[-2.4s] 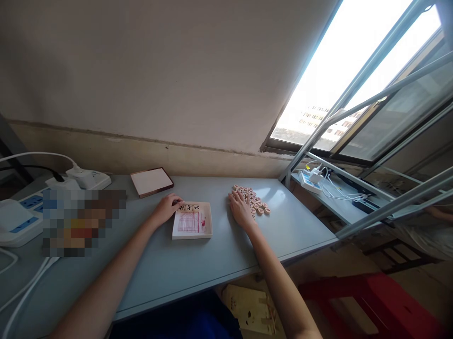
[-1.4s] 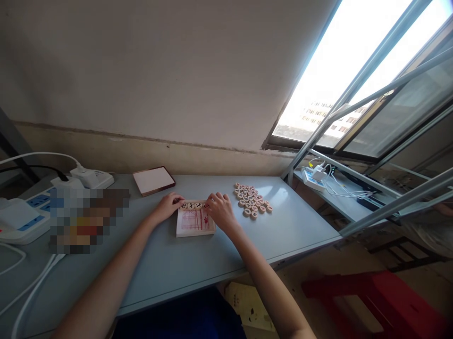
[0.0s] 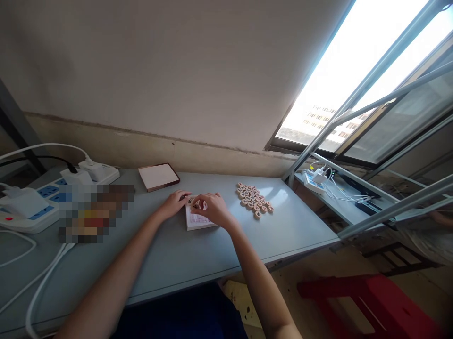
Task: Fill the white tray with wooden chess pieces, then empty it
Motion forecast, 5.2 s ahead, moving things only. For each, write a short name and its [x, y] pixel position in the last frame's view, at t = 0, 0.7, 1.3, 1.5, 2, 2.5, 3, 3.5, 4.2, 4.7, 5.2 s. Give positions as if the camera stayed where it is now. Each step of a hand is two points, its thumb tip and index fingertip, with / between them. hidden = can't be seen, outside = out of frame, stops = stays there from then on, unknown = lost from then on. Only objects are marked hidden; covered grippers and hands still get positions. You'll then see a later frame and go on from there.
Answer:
round wooden chess piece: hidden [241, 206] [216, 207] [197, 206] stops
round wooden chess piece: hidden hidden hidden hidden hidden hidden [234, 217] [206, 206] stops
left hand: [190, 196]/[192, 194] [195, 206]/[196, 196] [194, 203]/[196, 197] stops
right hand: [193, 210]/[196, 205] [241, 204]/[241, 196] [216, 211]/[214, 205] [197, 210]/[196, 208] [199, 210]/[199, 208] [230, 203]/[229, 203] [232, 219]/[231, 215] [209, 209]/[204, 209] [205, 209]/[203, 204] [211, 204]/[210, 206] [233, 199]/[231, 199]

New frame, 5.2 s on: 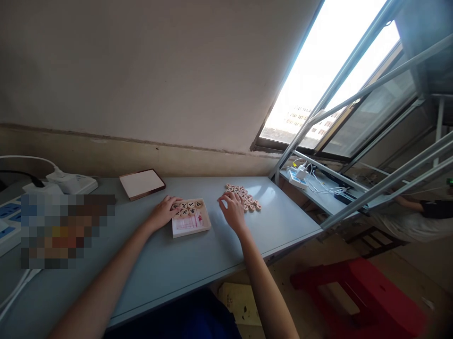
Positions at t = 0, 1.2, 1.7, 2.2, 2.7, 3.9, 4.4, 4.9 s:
round wooden chess piece: hidden hidden hidden hidden [230, 198] [173, 218] stops
left hand: [181, 207]/[183, 202] [182, 208]/[183, 202] [183, 208]/[183, 202] [183, 208]/[183, 202] [177, 203]/[177, 203] [174, 201]/[174, 203] stops
right hand: [221, 202]/[219, 202] [204, 210]/[201, 208] [199, 211]/[196, 206] [202, 211]/[199, 213] [228, 201]/[227, 193] [176, 221]/[175, 221] [229, 202]/[230, 196] [216, 210]/[214, 211]

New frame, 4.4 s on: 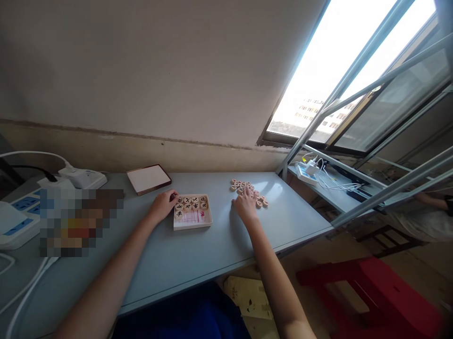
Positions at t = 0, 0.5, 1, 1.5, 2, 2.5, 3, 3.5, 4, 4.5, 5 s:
round wooden chess piece: hidden [223, 206] [189, 212] stops
round wooden chess piece: hidden hidden hidden hidden [239, 194] [203, 211] [198, 212] stops
round wooden chess piece: hidden hidden hidden hidden hidden hidden hidden hidden [228, 204] [207, 212] [206, 211]
right hand: [235, 198]/[236, 192] [222, 206]/[220, 206] [189, 217]/[190, 214] [189, 215]/[189, 214] [239, 197]/[239, 189] [204, 214]/[202, 207] [201, 213]/[198, 209] [228, 191]/[222, 183] [231, 205]/[226, 203] [206, 213]/[206, 211] [207, 206]/[206, 207]

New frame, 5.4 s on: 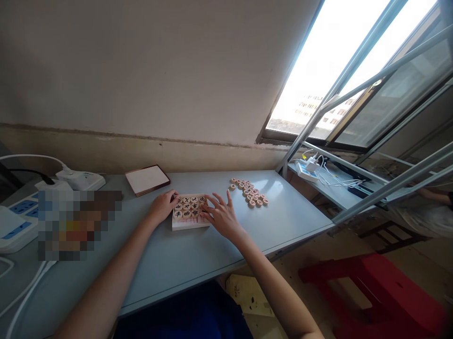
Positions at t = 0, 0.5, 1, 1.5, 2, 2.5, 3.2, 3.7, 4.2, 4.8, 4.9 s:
round wooden chess piece: [232, 186] [232, 189] [231, 191] [178, 218] [177, 222] stops
round wooden chess piece: hidden hidden hidden hidden hidden hidden [216, 206] [188, 218] stops
right hand: [202, 213]/[200, 208] [214, 195]/[211, 186] [231, 195]/[228, 191] [180, 221]/[174, 219] [183, 221]/[186, 222] [227, 198]/[226, 193] [214, 210]/[214, 204] [191, 222]/[186, 216] [192, 225]/[193, 224] stops

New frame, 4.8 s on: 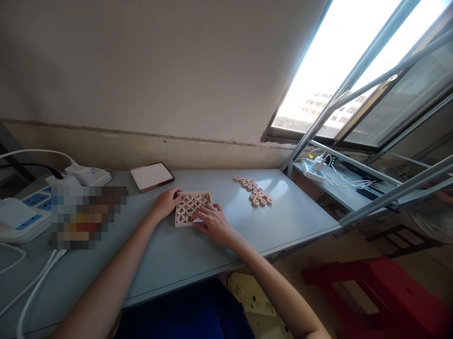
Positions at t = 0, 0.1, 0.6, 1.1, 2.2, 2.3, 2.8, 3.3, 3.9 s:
round wooden chess piece: hidden hidden hidden [225, 208] [198, 217] stops
round wooden chess piece: hidden hidden hidden hidden hidden hidden [241, 189] [212, 214] [208, 217]
right hand: [194, 223]/[194, 222] [196, 221]/[195, 220] [247, 205]/[248, 196] [223, 210]/[220, 206] [243, 202]/[242, 195] [250, 202]/[251, 192] [240, 192]/[239, 186] [212, 218]/[212, 211] [211, 216]/[208, 218]

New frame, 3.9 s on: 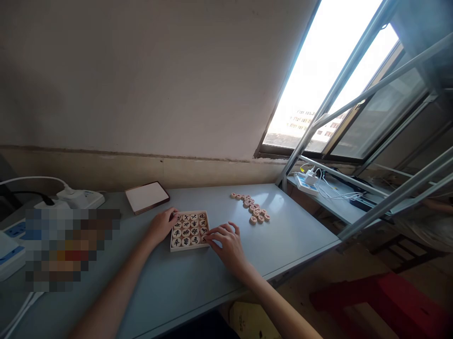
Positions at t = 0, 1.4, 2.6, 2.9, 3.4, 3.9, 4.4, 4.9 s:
round wooden chess piece: [233, 196] [233, 196] [225, 197] [199, 204] [183, 215] [178, 216] stops
round wooden chess piece: [238, 197] [238, 197] [238, 197] [238, 197] [238, 197] [236, 196] [213, 200] [193, 213]
right hand: [208, 238]/[205, 240] [221, 221]/[218, 217] [226, 200]/[220, 197] [198, 207]/[196, 202] [185, 219]/[184, 212] [231, 198]/[232, 191] [211, 203]/[211, 202] [193, 216]/[193, 209]

